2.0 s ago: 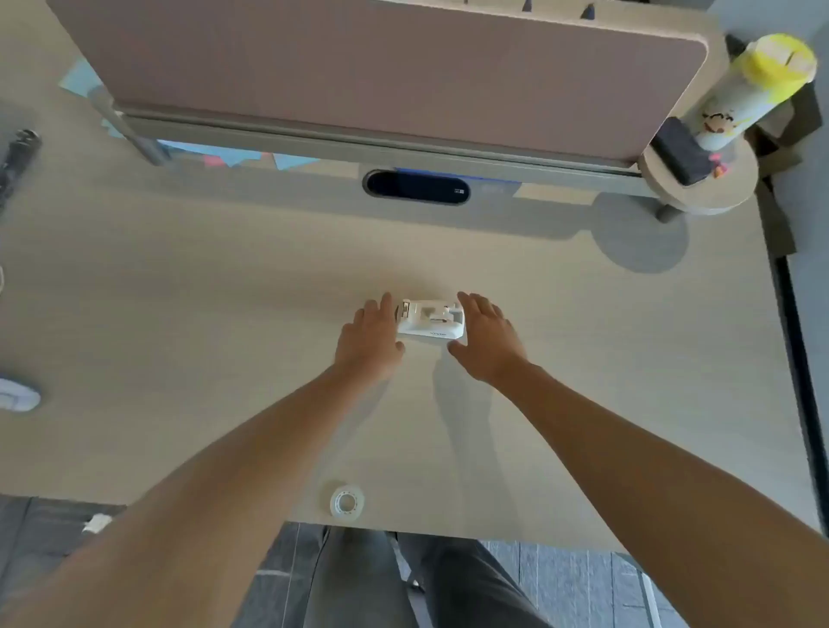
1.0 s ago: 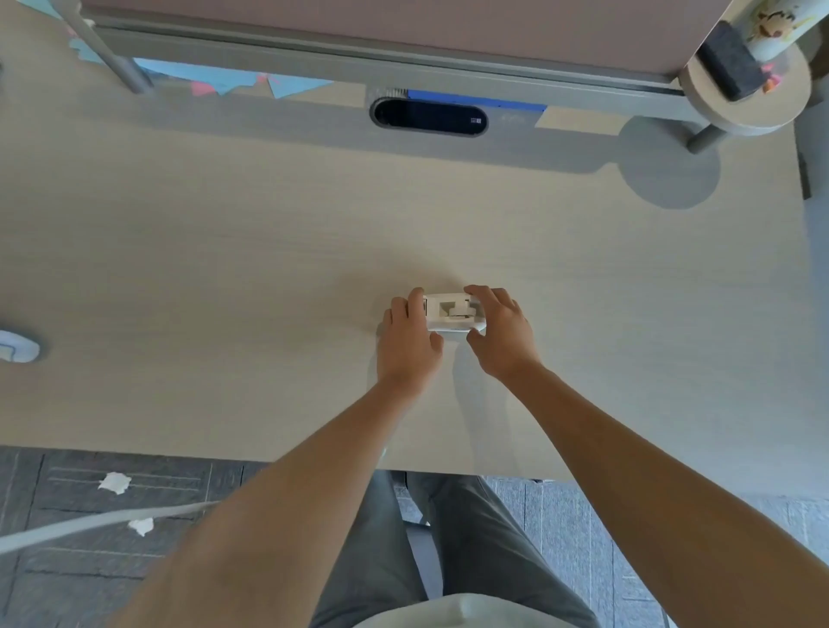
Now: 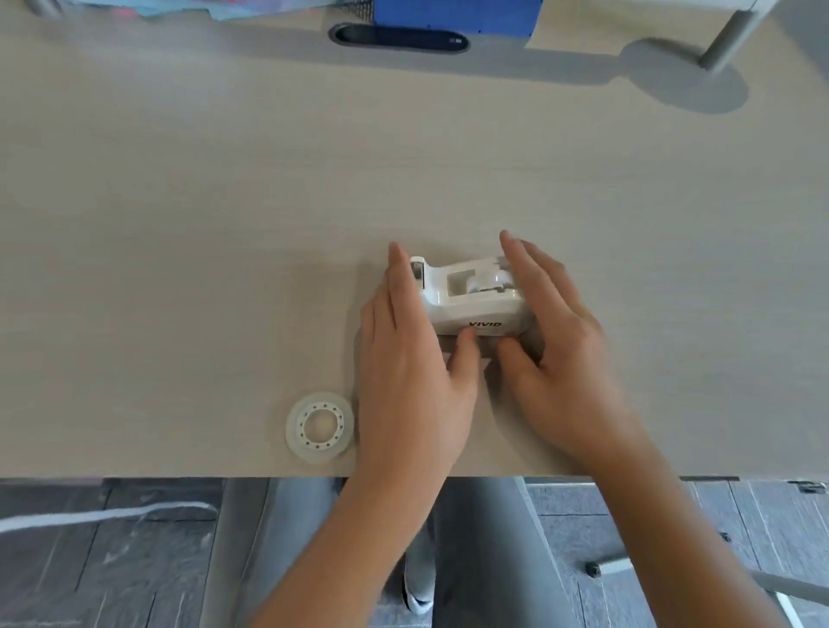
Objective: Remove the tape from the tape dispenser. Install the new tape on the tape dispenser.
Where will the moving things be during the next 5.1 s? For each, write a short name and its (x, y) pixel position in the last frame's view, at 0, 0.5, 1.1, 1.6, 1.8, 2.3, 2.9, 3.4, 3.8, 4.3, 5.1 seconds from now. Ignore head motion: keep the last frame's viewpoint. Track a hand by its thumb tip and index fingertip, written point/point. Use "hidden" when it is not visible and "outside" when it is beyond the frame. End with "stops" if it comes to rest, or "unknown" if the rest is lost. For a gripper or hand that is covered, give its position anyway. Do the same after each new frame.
white tape dispenser: (469, 298) (467, 326) stops
nearly empty white tape ring: (488, 278) (493, 285) (493, 280) (534, 265) (527, 342) (510, 476) (465, 495) (465, 482) (467, 484) (472, 493) (409, 456)
small white square spindle: (490, 281) hidden hidden (533, 267) (529, 343) (514, 481) (468, 499) (468, 484) (470, 486) (473, 495) (441, 450)
left hand: (466, 327)/(389, 244) (453, 356)/(442, 275) (464, 354)/(439, 275) (462, 352)/(436, 282) (481, 370)/(473, 329) (515, 512)/(507, 463) (455, 521)/(458, 511) (453, 515)/(459, 504) (453, 520)/(463, 513) (461, 528)/(470, 510) (392, 448)/(403, 462)
right hand: (514, 345)/(508, 243) (507, 296)/(501, 253) (517, 279)/(504, 277) (558, 267)/(553, 262) (558, 345)/(545, 334) (553, 492)/(511, 438) (500, 485)/(470, 474) (502, 460)/(461, 455) (500, 451)/(454, 463) (509, 475)/(471, 471) (456, 465)/(437, 444)

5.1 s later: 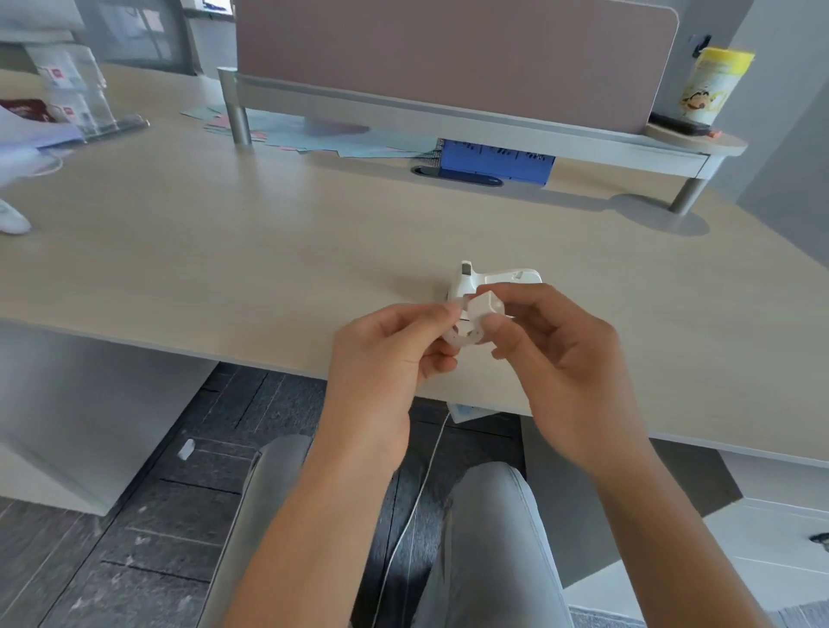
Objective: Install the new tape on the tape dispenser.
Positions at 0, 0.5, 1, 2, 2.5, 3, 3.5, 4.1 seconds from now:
full clear tape roll: (388, 353) (388, 353) (389, 354) (475, 302) (488, 314) (480, 316) (482, 325) (481, 327)
nearly empty white tape ring: (461, 325) (378, 299) (372, 306) stops
small white square spindle: (484, 307) (438, 317) (438, 326) (517, 302) (508, 319) (499, 322) stops
left hand: (453, 311)/(459, 319) (368, 282)/(374, 285) (372, 366)/(385, 339) (456, 308)/(482, 312) (474, 326)/(485, 314) (471, 325)/(482, 321) (472, 321)/(483, 327) (470, 322)/(488, 326)
right hand: (493, 317)/(482, 304) (442, 317)/(436, 305) (444, 323)/(438, 315) (512, 325)/(523, 284) (509, 325)/(520, 297) (494, 341)/(506, 311) (505, 341)/(497, 308) (509, 343)/(503, 309)

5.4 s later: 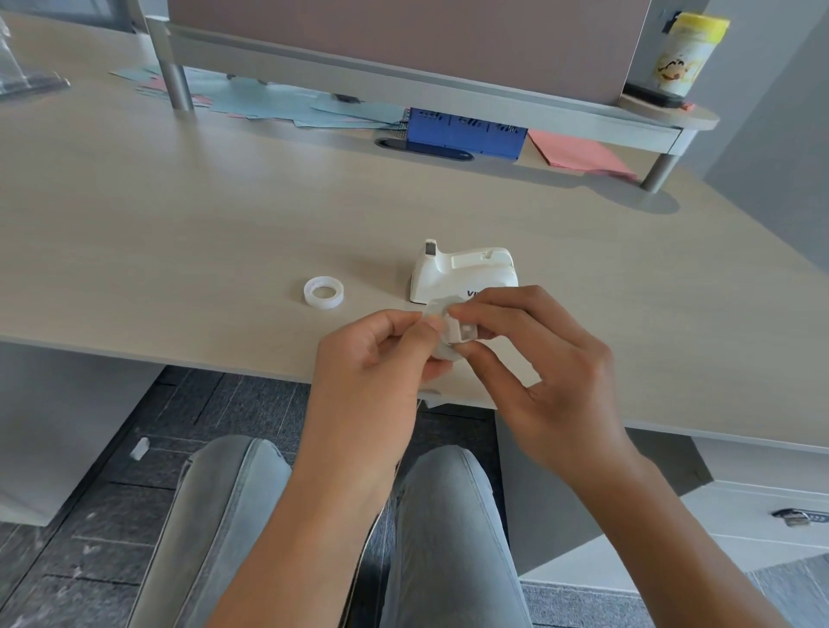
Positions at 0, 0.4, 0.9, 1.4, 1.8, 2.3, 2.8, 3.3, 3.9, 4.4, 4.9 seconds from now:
full clear tape roll: (447, 328) (462, 325) (468, 318) (464, 321) (474, 330) (474, 333) (476, 318) (492, 309) (510, 228) (492, 246) (485, 252)
small white square spindle: (460, 329) (467, 328) (469, 322) (467, 323) (476, 331) (476, 333) (484, 323) (490, 315) (511, 232) (490, 252) hidden
left hand: (430, 324)/(452, 328) (436, 321)/(460, 322) (468, 334)/(463, 320) (462, 331)/(454, 321) (480, 344)/(468, 323) (472, 344)/(464, 323) (459, 337)/(472, 330) (470, 315)/(479, 297) (488, 334)/(468, 284) (489, 335)/(458, 297) (494, 333)/(461, 285)
right hand: (475, 339)/(467, 309) (483, 327)/(470, 323) (497, 331)/(485, 317) (489, 326)/(475, 315) (499, 336)/(478, 327) (502, 335)/(475, 330) (520, 312)/(483, 312) (507, 318)/(495, 307) (515, 229)/(517, 222) (498, 248)/(497, 242) (501, 251)/(490, 246)

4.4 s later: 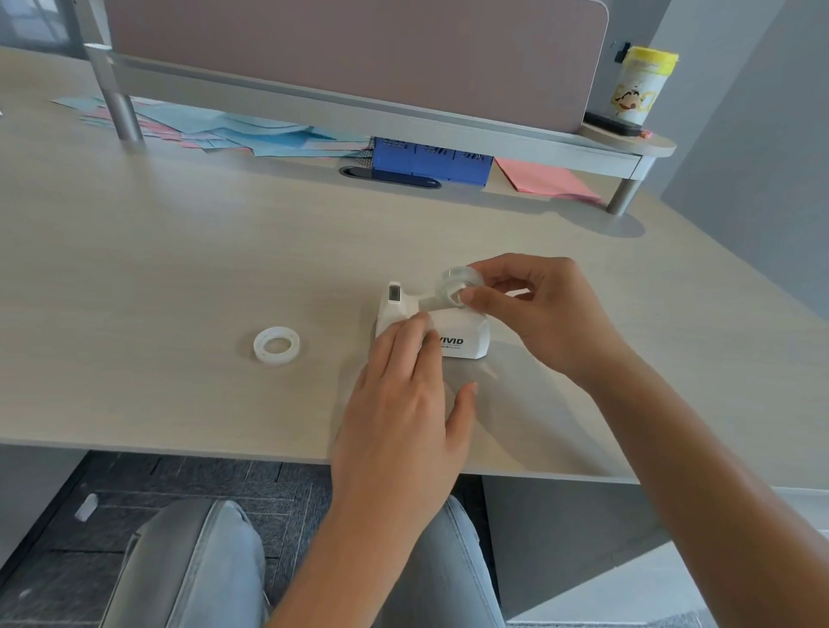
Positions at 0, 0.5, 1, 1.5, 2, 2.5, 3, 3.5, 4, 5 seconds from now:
left hand: (461, 387)/(426, 344) (467, 386)/(429, 331) (470, 386)/(433, 334) (469, 383)/(439, 325) (461, 262)/(438, 308) (441, 286)/(449, 281) (422, 265)/(427, 272) (377, 268)/(382, 288) (315, 263)/(331, 265) (299, 264)/(316, 247)
right hand: (466, 291)/(465, 283) (470, 294)/(458, 287) (469, 289)/(461, 286) (464, 286)/(459, 287) (487, 305)/(472, 284) (490, 310)/(478, 286) (471, 297)/(466, 278) (445, 289)/(436, 274) (429, 285)/(435, 269) (429, 265)/(428, 257)

